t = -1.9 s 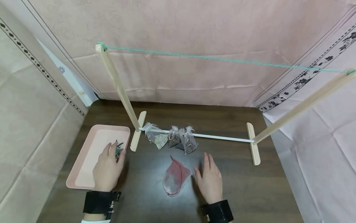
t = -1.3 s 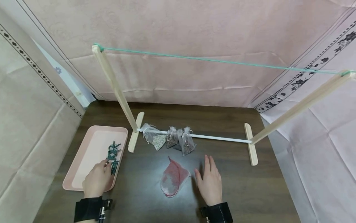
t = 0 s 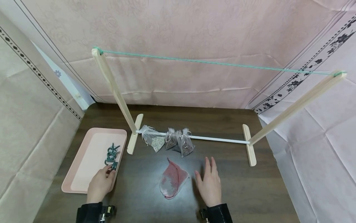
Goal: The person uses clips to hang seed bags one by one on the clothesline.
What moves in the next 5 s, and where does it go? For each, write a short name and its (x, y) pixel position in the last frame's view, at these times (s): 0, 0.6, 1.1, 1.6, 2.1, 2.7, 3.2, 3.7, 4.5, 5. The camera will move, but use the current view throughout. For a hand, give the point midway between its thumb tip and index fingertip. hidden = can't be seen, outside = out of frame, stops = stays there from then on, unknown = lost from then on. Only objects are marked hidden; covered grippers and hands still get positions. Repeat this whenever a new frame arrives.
dark green clip: (112, 167) (102, 168) (130, 156) (167, 154) (170, 154) (172, 155) (172, 160) (172, 161) (173, 163) (172, 165)
left hand: (111, 169) (102, 167) (129, 155) (164, 154) (168, 156) (171, 156) (172, 155) (171, 157) (171, 161) (169, 165)
right hand: (200, 165) (200, 165) (200, 162) (193, 154) (186, 153) (171, 158) (172, 160) (172, 160) (174, 166) (176, 169)

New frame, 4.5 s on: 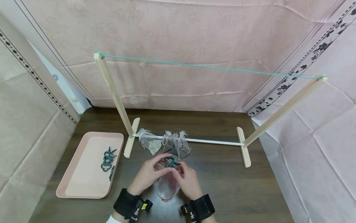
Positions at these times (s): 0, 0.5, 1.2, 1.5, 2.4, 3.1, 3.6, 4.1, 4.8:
red mesh seed bag: (166, 186) (166, 186) (166, 186) (166, 186) (166, 186) (166, 186) (166, 186) (172, 180) (171, 180)
dark green clip: (171, 163) (171, 166) (174, 164) (174, 162) (175, 163) (175, 163) (181, 161) (183, 160) (184, 159)
left hand: (169, 161) (167, 166) (171, 164) (172, 161) (172, 164) (173, 163) (169, 174) (161, 186) (159, 187)
right hand: (172, 167) (174, 170) (178, 168) (179, 165) (181, 168) (181, 168) (186, 167) stops

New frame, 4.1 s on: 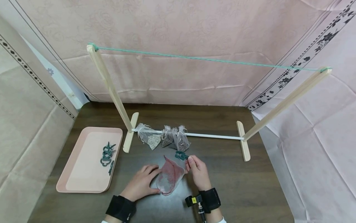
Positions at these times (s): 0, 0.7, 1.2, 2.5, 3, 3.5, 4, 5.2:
red mesh seed bag: (170, 176) (170, 176) (171, 176) (165, 162) (168, 142) (169, 112) (180, 96) (183, 82)
dark green clip: (182, 155) (183, 155) (183, 157) (194, 150) (206, 131) (209, 106) (211, 80) (204, 62)
left hand: (160, 181) (158, 182) (161, 184) (160, 161) (163, 135) (166, 105) (174, 84) (184, 63)
right hand: (186, 161) (187, 161) (187, 162) (199, 155) (210, 137) (215, 113) (219, 89) (211, 66)

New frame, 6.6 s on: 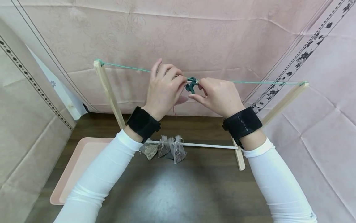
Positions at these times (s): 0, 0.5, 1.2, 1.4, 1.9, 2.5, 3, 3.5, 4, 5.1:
red mesh seed bag: (184, 95) (186, 102) stops
dark green clip: (192, 85) (191, 88) (191, 94) stops
left hand: (183, 80) (183, 86) (179, 98) (176, 102) (165, 125) (154, 147) (145, 155) (134, 163) (107, 166) (103, 180)
right hand: (195, 94) (194, 93) (206, 103) (208, 108) (199, 130) (194, 149) (194, 156) (194, 161) (194, 162) (194, 165)

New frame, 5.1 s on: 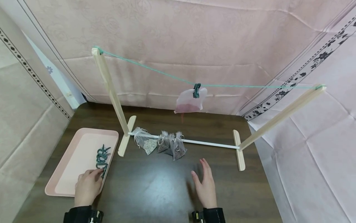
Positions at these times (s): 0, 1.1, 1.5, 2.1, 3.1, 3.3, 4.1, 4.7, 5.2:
dark green clip: (104, 172) (104, 173) (107, 163) (159, 159) (174, 169) (176, 168) (172, 175) (170, 176) (174, 175)
left hand: (100, 175) (102, 175) (108, 165) (158, 162) (170, 171) (171, 171) (170, 176) stops
right hand: (195, 165) (196, 167) (195, 166) (184, 162) (171, 168) (174, 168) (173, 179) (175, 178) (179, 178)

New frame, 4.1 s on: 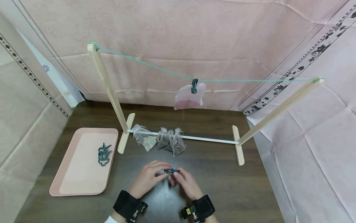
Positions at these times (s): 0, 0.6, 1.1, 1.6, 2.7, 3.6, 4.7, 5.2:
dark green clip: (171, 171) (170, 171) (174, 171) (172, 169) (171, 171) (187, 170) (200, 173) (198, 173)
left hand: (170, 172) (169, 172) (170, 171) (168, 169) (166, 170) (155, 145) (163, 135) (161, 142)
right hand: (173, 175) (174, 174) (179, 173) (177, 175) (175, 175) (191, 176) (203, 180) (202, 180)

